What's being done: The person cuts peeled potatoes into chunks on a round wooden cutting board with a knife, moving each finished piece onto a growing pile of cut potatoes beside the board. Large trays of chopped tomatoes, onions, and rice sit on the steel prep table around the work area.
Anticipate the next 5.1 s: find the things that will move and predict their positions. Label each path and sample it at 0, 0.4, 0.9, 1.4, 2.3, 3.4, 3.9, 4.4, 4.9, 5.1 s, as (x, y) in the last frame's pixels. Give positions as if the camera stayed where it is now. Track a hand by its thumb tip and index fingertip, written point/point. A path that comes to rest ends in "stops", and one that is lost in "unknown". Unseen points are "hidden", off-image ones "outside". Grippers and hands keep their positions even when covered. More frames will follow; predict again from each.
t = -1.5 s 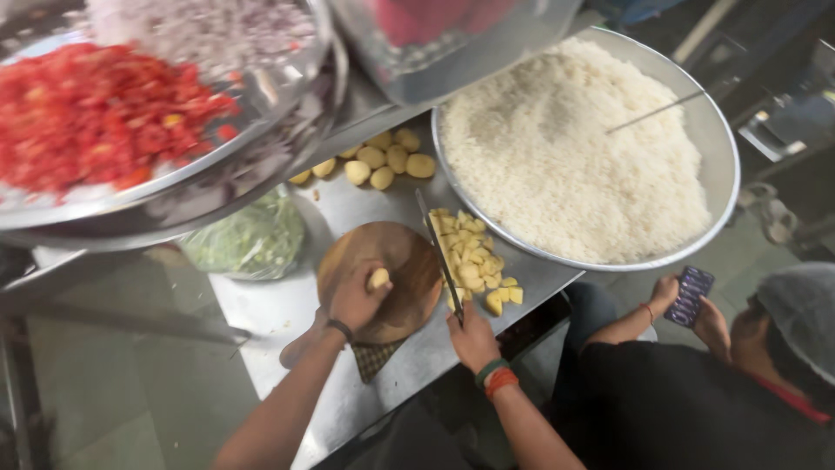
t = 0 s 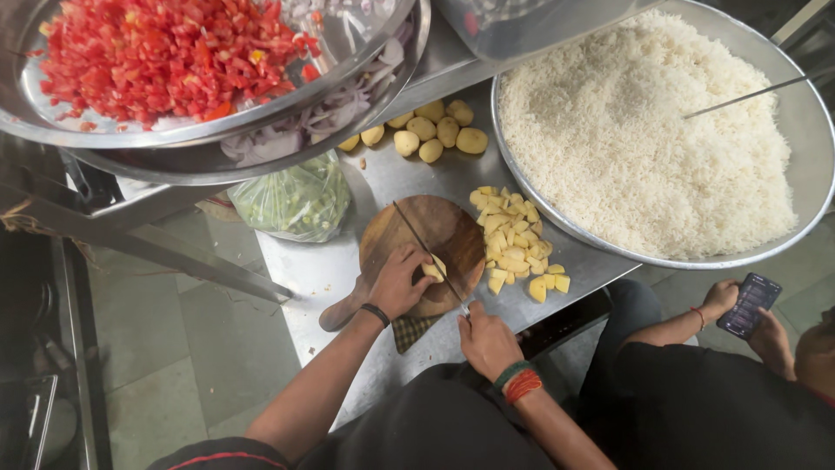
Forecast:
long kitchen knife: (436, 264) (461, 270) (469, 257) (455, 280) (505, 259) (502, 256) (548, 252) (502, 287) (461, 306) (464, 296)
peeled potato: (432, 269) (438, 280) (429, 282) (427, 270) (455, 243) stops
peeled potato half: hidden (475, 230) (475, 230) (475, 230) (473, 224) (438, 233) (427, 231) (432, 233) (398, 224) (419, 241)
left hand: (433, 281)/(428, 262) (435, 284)/(442, 266) (438, 291)/(450, 266) (438, 286)/(434, 264) (478, 227)/(474, 203) (439, 236)/(443, 219) (475, 263)/(474, 248) (435, 245)/(440, 222) (388, 213)/(385, 212) (403, 227)/(408, 215)
right hand: (463, 322)/(475, 321) (482, 322)/(489, 328) (480, 321)/(488, 333) (477, 336)/(490, 336) (499, 320)/(503, 331) (503, 322)/(505, 333) (536, 322)/(538, 332) (508, 333)/(519, 338) (492, 359)/(501, 358) (494, 342)/(506, 345)

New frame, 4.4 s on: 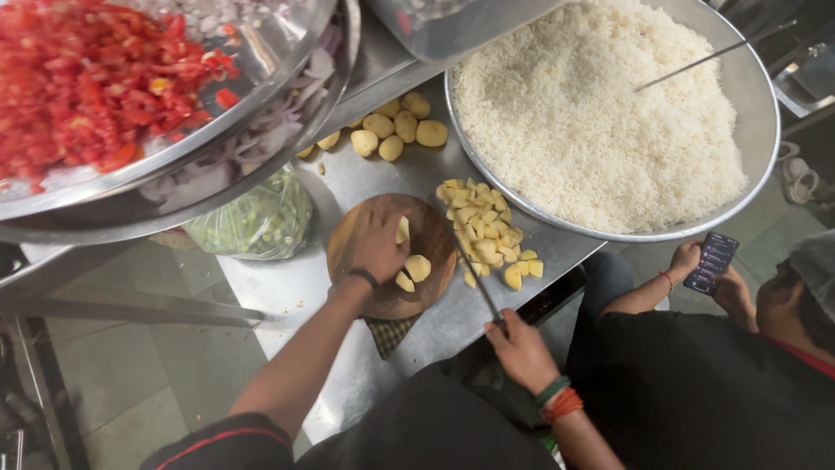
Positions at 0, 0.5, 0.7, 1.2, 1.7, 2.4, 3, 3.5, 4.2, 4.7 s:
long kitchen knife: (478, 278) (439, 301) (441, 291) (450, 291) (444, 279) (454, 257) (434, 285) (419, 275) (444, 271) (451, 260)
peeled potato half: (402, 231) (367, 226) (390, 240) (409, 223) (415, 270) (420, 267) (420, 266) (426, 262) hidden hidden
left hand: (405, 244)/(408, 220) (353, 217)/(351, 216) (371, 229)/(374, 216) (405, 228)/(410, 215) (408, 290)/(402, 276) (413, 280)/(419, 259) (405, 280)/(404, 274) (349, 182)/(344, 178) (373, 155)/(365, 139) (403, 224)/(389, 203)
right hand: (488, 324)/(500, 327) (476, 350)/(485, 347) (476, 333)/(488, 334) (487, 336)/(495, 329) (460, 326)/(471, 326) (468, 311)/(478, 314) (455, 329)/(467, 324) (450, 328)/(461, 324) (460, 317)/(471, 319) (462, 318)/(474, 320)

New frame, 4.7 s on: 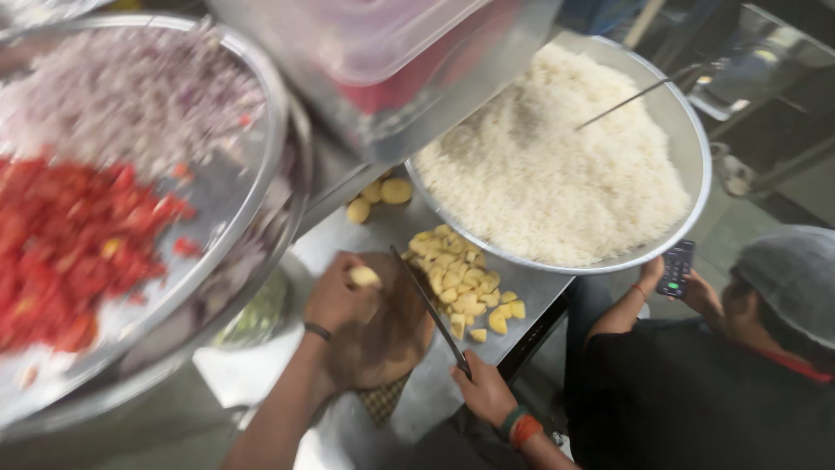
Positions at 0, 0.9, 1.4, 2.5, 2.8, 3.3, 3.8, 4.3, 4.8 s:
long kitchen knife: (432, 311) (415, 317) (404, 322) (402, 320) (403, 326) (398, 342) (407, 314) (413, 299) (420, 334)
peeled potato: (364, 277) (389, 327) (396, 320) (398, 315) (399, 313) (401, 319) hidden hidden hidden
peeled potato half: hidden (387, 311) (387, 311) (387, 311) (387, 311) (414, 280) (384, 343) (384, 359) (384, 347)
left hand: (379, 285)/(362, 265) (385, 344)/(386, 323) (383, 338)/(386, 325) (387, 338)/(382, 325) (382, 337)/(382, 330) (418, 278)/(423, 261) (401, 347)/(388, 325) (400, 346)/(408, 313) (391, 340)/(384, 322)
right hand: (452, 369)/(464, 369) (446, 365)/(456, 369) (440, 367)/(451, 370) (441, 374)/(451, 368) (435, 375)/(448, 374) (438, 381)/(447, 378) (440, 364)/(451, 359) (443, 357)/(454, 366) (447, 379)/(460, 372)

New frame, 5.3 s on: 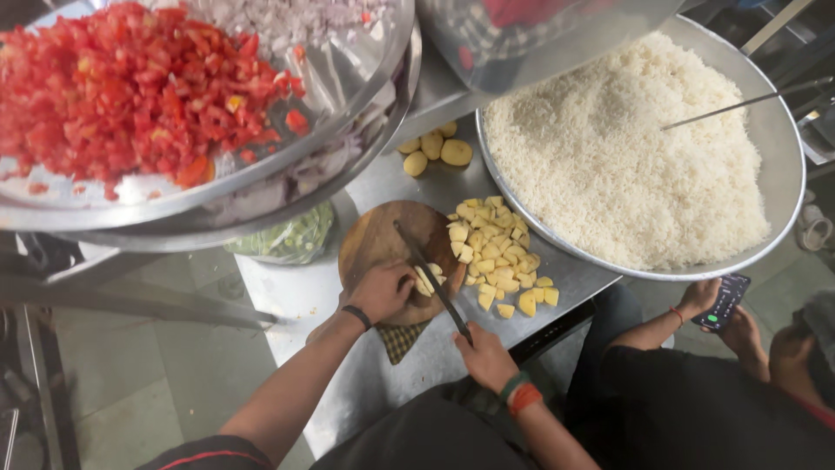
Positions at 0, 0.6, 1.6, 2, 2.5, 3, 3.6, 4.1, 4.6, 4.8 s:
long kitchen knife: (434, 282) (473, 299) (420, 281) (454, 280) (414, 272) (424, 280) (442, 278) (449, 285) (427, 314) (426, 292)
left hand: (407, 278)/(409, 273) (424, 184)/(428, 160) (411, 287)/(411, 280) (431, 275)/(437, 262) (406, 279)/(406, 273) (412, 289)/(410, 278) (421, 289)/(422, 272) (421, 289)/(424, 276) (423, 247)/(425, 234) (447, 261)/(457, 239)
right hand: (455, 336)/(466, 340) (479, 333)/(491, 327) (447, 334)/(459, 332) (463, 334)/(471, 343) (444, 329)/(455, 327) (454, 336)/(464, 332) (459, 331)/(471, 334) (462, 336)/(475, 334) (444, 345)/(453, 336) (456, 342)/(467, 338)

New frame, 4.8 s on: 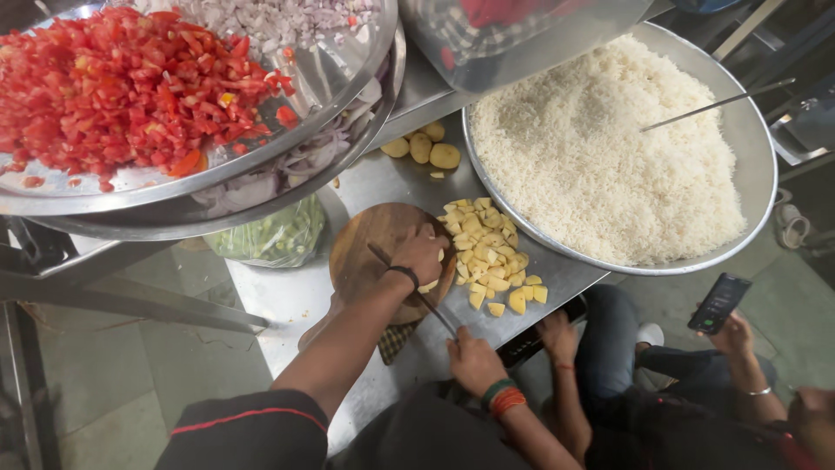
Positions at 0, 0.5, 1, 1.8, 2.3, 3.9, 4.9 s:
long kitchen knife: (417, 294) (465, 282) (462, 288) (435, 288) (419, 303) (424, 316) (448, 318)
round wooden cutting board: (391, 264) (393, 264) (399, 286) (398, 292) stops
peeled potato: hidden hidden hidden (400, 287) (416, 307) (425, 291) (425, 291)
left hand: (438, 263)/(447, 241) (374, 236)/(377, 201) (382, 254)/(394, 224) (402, 297)/(408, 279) (407, 322)/(408, 304) (351, 180)/(351, 176) (423, 209)/(414, 199)
right hand: (449, 343)/(459, 339) (474, 324)/(485, 323) (471, 339)/(481, 342) (456, 345)/(467, 347) (447, 360)/(459, 355) (456, 368)/(467, 367) (505, 355)/(512, 331)

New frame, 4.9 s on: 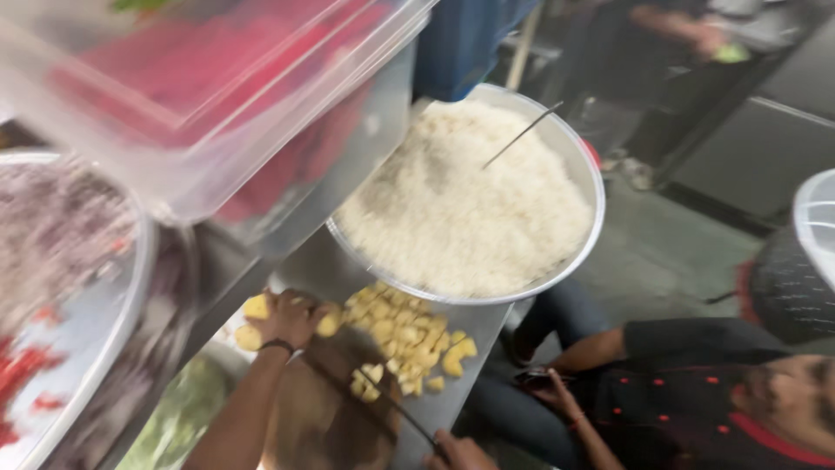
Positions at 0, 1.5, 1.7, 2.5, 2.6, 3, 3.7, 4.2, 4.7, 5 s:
long kitchen knife: (398, 406) (389, 393) (350, 398) (372, 407) (378, 410) (391, 375) (368, 398) (367, 416) (356, 446) (396, 387)
peeled potato: hidden (339, 413) (341, 414) (364, 404) (363, 404) (369, 404) (358, 402) (359, 400) (362, 405) (381, 363)
peeled potato half: hidden hidden hidden (358, 347) (358, 347) (358, 347) (358, 347) (358, 347) (365, 342) (339, 357)
large peeled potato: (258, 307) (252, 335) stops
small peeled potato: (327, 322) (291, 324) stops
left hand: (328, 311)/(316, 303) (327, 422)/(334, 403) (333, 427)/(331, 410) (357, 422)/(348, 405) (354, 423)/(349, 406) (358, 422)/(375, 396) (354, 425)/(347, 402) (349, 426)/(345, 416) (378, 360)/(373, 324) (359, 362)/(328, 350)
right hand: (466, 413)/(462, 386) (421, 433)/(431, 422) (399, 449)/(407, 433) (420, 447)/(429, 434) (418, 451)/(430, 442) (427, 434)/(438, 423) (420, 455)/(431, 443) (416, 463)/(426, 453) (408, 469)/(419, 458) (425, 419)/(435, 412)

